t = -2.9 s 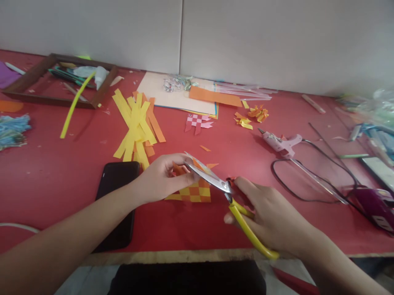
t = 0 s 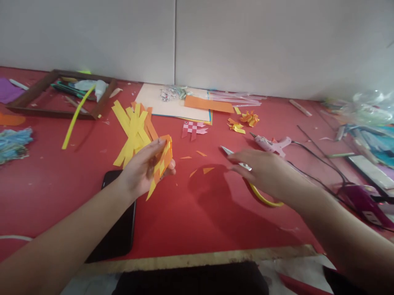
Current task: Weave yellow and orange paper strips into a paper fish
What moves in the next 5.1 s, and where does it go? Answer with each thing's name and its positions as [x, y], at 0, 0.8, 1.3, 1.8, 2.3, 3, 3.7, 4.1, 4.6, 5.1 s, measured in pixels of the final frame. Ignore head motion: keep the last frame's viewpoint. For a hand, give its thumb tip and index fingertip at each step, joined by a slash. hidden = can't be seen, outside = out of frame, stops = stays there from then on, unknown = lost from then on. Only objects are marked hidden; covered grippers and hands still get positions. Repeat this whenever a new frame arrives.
yellow and orange woven paper fish: [163, 164] [156, 159] [154, 156] [152, 154] [154, 156] [183, 172] [199, 182] stops
clear plastic box of googly eyes: [169, 94] [169, 94] [169, 94] [169, 94] [169, 94] [169, 94] [169, 94] [169, 94] [185, 119] [191, 147]
small orange paper offcuts: [206, 170] [198, 167] [198, 166] [196, 171] [192, 171] [233, 124] [232, 127] [232, 127] [232, 127] hidden
left hand: [170, 141]/[168, 147] [163, 136]/[162, 141] [160, 136]/[159, 139] [155, 134]/[156, 138] [157, 137]/[159, 141] [184, 167]/[181, 157] [196, 130]/[201, 119] [168, 98]/[166, 92] [176, 132]/[175, 136] [178, 162]/[181, 167]

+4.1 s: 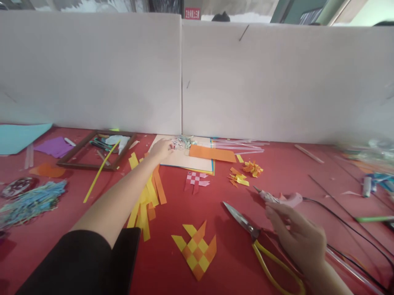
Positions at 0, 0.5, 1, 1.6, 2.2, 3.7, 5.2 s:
clear plastic box of googly eyes: [177, 144] [187, 178] [193, 204] [194, 216] [196, 212] [198, 219] [203, 232]
left hand: [176, 148]/[175, 143] [178, 191]/[177, 194] [179, 222]/[181, 227] [182, 232]/[186, 232] [179, 228]/[183, 230] [179, 234]/[185, 237] [183, 247]/[191, 246]
right hand: [270, 210]/[267, 206] [258, 216]/[254, 219] [212, 210]/[208, 213] [203, 212]/[207, 224] [214, 209]/[217, 217] [207, 205]/[201, 209] [211, 214]/[208, 224]

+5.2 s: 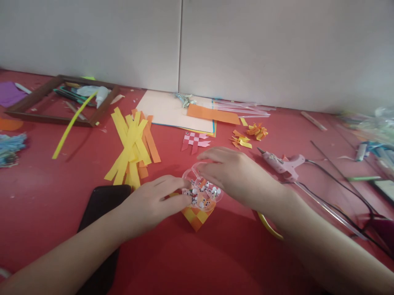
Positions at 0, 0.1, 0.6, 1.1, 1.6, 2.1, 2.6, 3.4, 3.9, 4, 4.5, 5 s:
clear plastic box of googly eyes: [202, 188] [202, 188] [205, 198] [193, 167] [182, 156] [203, 190] [210, 213] [210, 222] [210, 221] [210, 221] [212, 222] [210, 215]
tiny googly eye: hidden hidden hidden [219, 161] [209, 174] stops
left hand: [180, 202]/[189, 202] [180, 201]/[188, 202] [181, 207]/[189, 206] [175, 181]/[179, 183] [170, 173]/[171, 175] [179, 201]/[186, 204] [185, 207]/[190, 194] [183, 213]/[185, 218] [189, 211]/[186, 216] [189, 210]/[186, 216] [192, 213]/[187, 220] [190, 211]/[188, 217]
right hand: [214, 169]/[209, 180] [211, 170]/[207, 180] [211, 173]/[220, 186] [223, 161]/[222, 165] [220, 167]/[213, 175] [210, 170]/[206, 172] [207, 190]/[211, 199] [202, 202]/[210, 206] [204, 196]/[209, 204] [204, 196]/[210, 203] [203, 196]/[210, 203] [205, 191]/[213, 202]

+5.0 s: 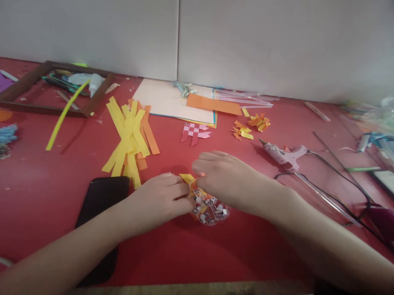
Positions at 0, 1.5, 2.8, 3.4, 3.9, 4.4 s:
yellow and orange woven paper fish: [191, 188] [191, 188] [191, 188] [191, 188] [191, 188] [197, 199]
clear plastic box of googly eyes: [210, 206] [208, 206] [206, 201] [166, 104] [161, 98] [161, 100]
pink hot glue gun: [284, 156] [284, 156] [284, 156] [283, 156] [283, 156] outside
tiny googly eye: hidden hidden [215, 162] [217, 171] stops
left hand: [190, 202]/[188, 207] [187, 201]/[188, 209] [186, 200]/[184, 207] [157, 115]/[153, 117] [163, 103]/[152, 91] [216, 199]/[209, 167]
right hand: [205, 182]/[212, 192] [201, 184]/[209, 191] [216, 165]/[222, 166] [257, 156]/[243, 156] [294, 153]/[274, 149] [328, 124]/[339, 124]

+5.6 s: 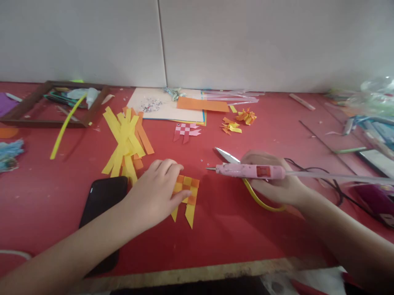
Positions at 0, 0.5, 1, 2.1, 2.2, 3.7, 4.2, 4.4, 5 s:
pink hot glue gun: [249, 171] [257, 198] [248, 200] [247, 199] [247, 199] [258, 145] stops
left hand: [188, 189]/[181, 172] [192, 190]/[187, 177] [197, 180]/[195, 184] [197, 182]/[195, 187] [198, 183]/[195, 186] [191, 175]/[189, 180] [190, 173]/[190, 174] [189, 173]/[190, 176] [190, 173]/[189, 177]
right hand: [248, 175]/[246, 176] [253, 184]/[245, 183] [247, 186]/[240, 188] [247, 186]/[243, 191] [246, 187]/[243, 191] [261, 141]/[255, 134] [211, 160]/[209, 164] [211, 161]/[211, 167] [206, 166]/[203, 165]

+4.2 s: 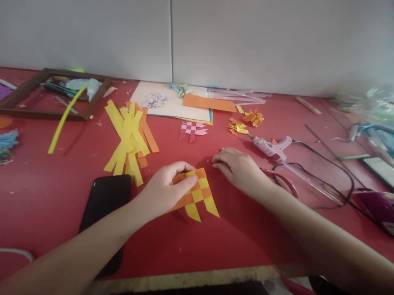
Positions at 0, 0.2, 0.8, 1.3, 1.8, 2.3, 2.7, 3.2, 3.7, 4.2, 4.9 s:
yellow and orange woven paper fish: [196, 191] [195, 191] [195, 191] [196, 191] [198, 192] [188, 188] [189, 184] [190, 178] [200, 193] [200, 193] [204, 190]
tiny googly eye: [213, 164] [213, 165] [211, 170] [214, 171] [209, 176] hidden hidden hidden hidden hidden hidden
tiny googly eye: [207, 161] [207, 161] [207, 161] [207, 161] [207, 161] [207, 161] [207, 162] [211, 163] [208, 176] stops
left hand: [198, 175]/[197, 176] [197, 175]/[196, 178] [197, 175]/[195, 179] [199, 176]/[196, 178] [200, 179]/[201, 180] [190, 174]/[188, 177] [185, 172]/[187, 167] [187, 164]/[186, 164] [202, 180]/[205, 178] [204, 182]/[207, 179] [201, 182]/[205, 175]
right hand: [216, 161]/[214, 165] [217, 163]/[216, 168] [214, 168]/[211, 167] [219, 167]/[213, 167] [215, 176]/[210, 176] [223, 161]/[217, 162] [211, 161]/[208, 162] [216, 162]/[214, 166] [212, 175]/[211, 178] [211, 176]/[209, 178] [212, 176]/[210, 172]

